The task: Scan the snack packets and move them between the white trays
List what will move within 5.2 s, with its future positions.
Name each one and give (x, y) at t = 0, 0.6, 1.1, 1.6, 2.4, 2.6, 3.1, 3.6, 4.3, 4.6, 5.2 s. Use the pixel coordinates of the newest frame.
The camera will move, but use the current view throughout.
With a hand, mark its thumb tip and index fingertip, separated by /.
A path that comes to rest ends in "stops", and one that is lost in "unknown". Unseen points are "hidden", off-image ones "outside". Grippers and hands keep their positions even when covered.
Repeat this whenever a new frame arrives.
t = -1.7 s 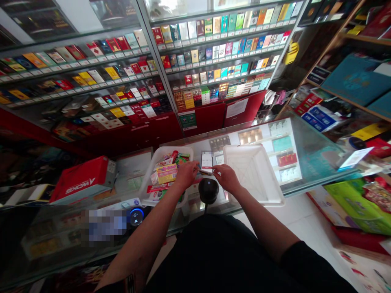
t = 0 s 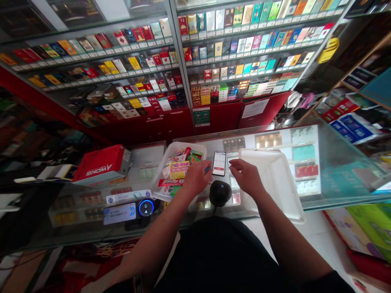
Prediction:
yellow and pink snack packet: (179, 169) (179, 169) (179, 169) (182, 165) (209, 166) (214, 168) (218, 169) (235, 170) (269, 186) (269, 189) (259, 181)
left hand: (211, 170)/(213, 164) (174, 171)/(170, 163) (173, 174)/(170, 164) (174, 173)/(169, 158) (201, 175)/(196, 156) (207, 176)/(201, 158) (211, 178)/(208, 159) (229, 181)/(227, 160) (263, 200)/(263, 175) (269, 202)/(268, 180) (256, 203)/(257, 180)
right hand: (232, 167)/(229, 163) (192, 172)/(189, 164) (190, 171)/(186, 164) (196, 170)/(193, 157) (225, 172)/(224, 159) (230, 174)/(229, 162) (235, 175)/(234, 163) (253, 174)/(256, 163) (281, 190)/(288, 181) (287, 193)/(293, 184) (266, 184)/(266, 178)

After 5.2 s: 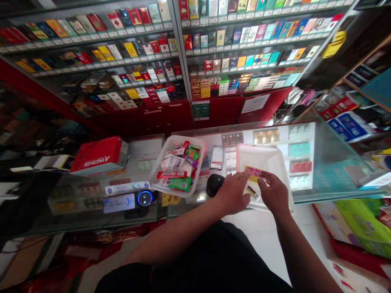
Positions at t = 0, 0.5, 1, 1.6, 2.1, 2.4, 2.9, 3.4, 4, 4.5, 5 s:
long red snack stick packet: (172, 175) (172, 175) (172, 175) (172, 175) (170, 177) (171, 175) (182, 167) (201, 164) (208, 165) (216, 165) (239, 168)
left hand: (250, 196)/(252, 174) (204, 194)/(206, 175) (165, 187)/(163, 173) (157, 176)/(161, 173) (157, 176)/(160, 175) (154, 173)/(158, 166) (167, 167)/(170, 159) (186, 163)/(188, 157) (194, 162)/(197, 157) (200, 162)/(203, 156) (226, 165)/(230, 161)
right hand: (260, 179)/(260, 172) (227, 177)/(227, 171) (188, 179)/(188, 173) (184, 176)/(182, 173) (186, 177)/(183, 174) (189, 173)/(185, 168) (204, 166)/(200, 160) (220, 164)/(216, 159) (227, 166)/(223, 162) (234, 168)/(229, 162) (260, 173)/(255, 166)

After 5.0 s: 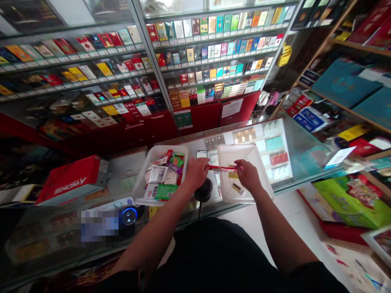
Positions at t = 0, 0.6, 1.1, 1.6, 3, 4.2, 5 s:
long red snack stick packet: (222, 168) (236, 184) stops
white and dark red snack packet: (158, 174) (158, 174) (158, 174) hidden (159, 175) (178, 169) (200, 164)
left hand: (207, 166)/(210, 163) (229, 172)/(232, 170) (204, 174)/(207, 170) (160, 175)/(161, 169) (147, 185)/(151, 180) (158, 174)/(160, 163) (183, 165)/(187, 156)
right hand: (240, 169)/(235, 163) (259, 173)/(256, 168) (233, 167)/(230, 164) (189, 170)/(186, 167) (157, 171)/(156, 173) (187, 164)/(184, 154) (211, 160)/(210, 150)

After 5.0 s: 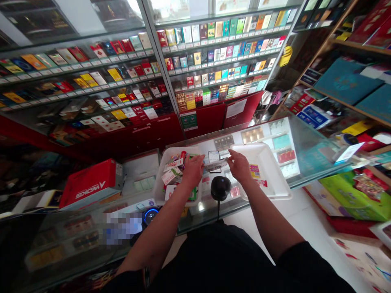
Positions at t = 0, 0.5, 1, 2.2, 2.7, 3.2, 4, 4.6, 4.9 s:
white and dark red snack packet: (215, 164) (224, 164) (228, 166) (260, 187) stops
green and white snack packet: (186, 193) (186, 193) (186, 193) (186, 193) (186, 193) (186, 193) (179, 194) (190, 176) (199, 170)
left hand: (202, 165)/(205, 156) (211, 164)/(214, 155) (216, 164)/(219, 155) (255, 175)/(259, 170) (220, 182)/(222, 177) (175, 191)/(175, 183) (165, 195)/(164, 187) (173, 178)/(173, 168) (183, 171)/(182, 160)
right hand: (229, 160)/(227, 150) (238, 160)/(236, 151) (242, 161)/(240, 152) (276, 166)/(272, 159) (244, 167)/(240, 162) (199, 188)/(196, 185) (196, 192)/(193, 188) (208, 172)/(203, 166) (218, 168)/(213, 162)

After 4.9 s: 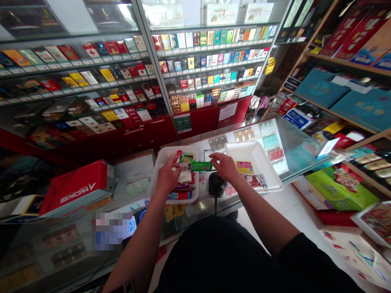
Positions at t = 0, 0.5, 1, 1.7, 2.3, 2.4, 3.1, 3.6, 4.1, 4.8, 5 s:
green and white snack packet: (196, 166) (204, 162) (205, 163) (209, 164) (229, 162) (234, 163) (256, 170) (245, 168) (251, 168) stops
left hand: (180, 167)/(179, 157) (188, 162)/(188, 154) (191, 162)/(192, 154) (196, 161)/(197, 154) (217, 157)/(219, 150) (221, 157)/(224, 151) (251, 163)/(253, 156) (236, 166)/(238, 157) (196, 166)/(196, 158) (162, 171)/(163, 164) (159, 173)/(160, 164)
right hand: (215, 162)/(209, 157) (221, 160)/(217, 156) (222, 161)/(218, 157) (225, 162)/(223, 158) (246, 159)/(243, 154) (251, 160)/(248, 155) (275, 166)/(274, 162) (257, 159)/(256, 156) (219, 154)/(218, 152) (186, 162)/(182, 161) (181, 163)/(175, 160)

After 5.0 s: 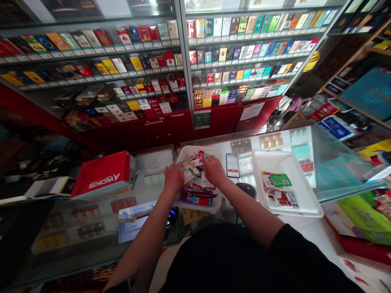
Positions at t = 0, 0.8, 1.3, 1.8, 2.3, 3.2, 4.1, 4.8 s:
white snack packet with green print: (192, 164) (190, 163) (196, 163) (213, 162) (241, 162) (253, 171) (289, 182) (297, 189)
left hand: (181, 173)/(182, 163) (179, 171)/(183, 162) (185, 168)/(185, 161) (201, 165)/(201, 157) (226, 165)/(226, 157) (241, 170)/(239, 163) (283, 188)/(286, 184) (289, 197)/(290, 190)
right hand: (206, 166)/(200, 162) (201, 164)/(198, 163) (210, 158)/(205, 152) (229, 157)/(225, 150) (256, 162)/(253, 156) (268, 168)/(263, 162) (298, 172)/(291, 166) (293, 170)/(288, 165)

